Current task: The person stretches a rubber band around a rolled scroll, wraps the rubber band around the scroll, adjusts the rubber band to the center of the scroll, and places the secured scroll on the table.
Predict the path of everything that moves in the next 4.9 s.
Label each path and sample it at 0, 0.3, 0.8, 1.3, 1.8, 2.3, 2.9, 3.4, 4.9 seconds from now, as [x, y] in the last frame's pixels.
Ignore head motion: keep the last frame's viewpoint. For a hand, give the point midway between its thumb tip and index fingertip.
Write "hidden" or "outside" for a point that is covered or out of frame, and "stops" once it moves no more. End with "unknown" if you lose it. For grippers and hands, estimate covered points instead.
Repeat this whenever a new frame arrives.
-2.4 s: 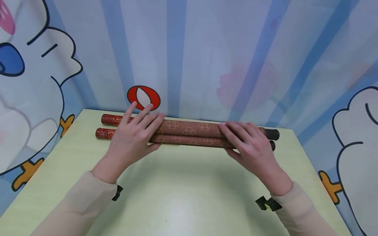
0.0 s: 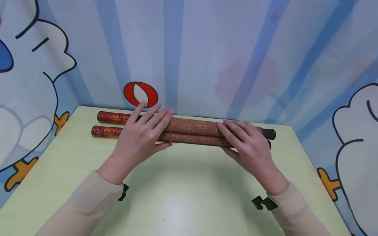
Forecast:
brown rolled scroll with black ends: [202, 132] [202, 132] [201, 131] [200, 130] [199, 129] [196, 127] [193, 129] stops
thin yellow rubber band: hidden hidden hidden [174, 131] [171, 130] [174, 127] [176, 130] hidden [183, 133]
left hand: [174, 128] [177, 128] [172, 127] [180, 128] [173, 127] [175, 124] [178, 126] stops
right hand: [217, 135] [216, 134] [214, 132] [213, 130] [212, 130] [210, 129] [209, 130] [207, 131] [205, 132]

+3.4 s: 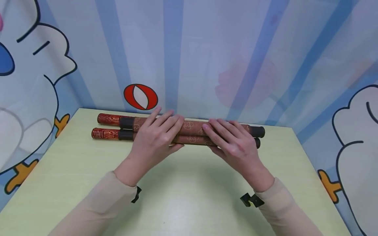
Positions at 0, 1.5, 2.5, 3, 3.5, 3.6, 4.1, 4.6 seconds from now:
brown rolled scroll with black ends: [191, 132] [191, 131] [190, 133] [187, 134] [185, 135] [182, 135] stops
thin yellow rubber band: hidden [182, 135] [186, 135] [188, 134] [188, 137] stops
left hand: [182, 130] [180, 129] [186, 131] [185, 133] [189, 135] [190, 135] [186, 136] [185, 136]
right hand: [206, 133] [205, 134] [204, 135] [201, 136] [200, 138] stops

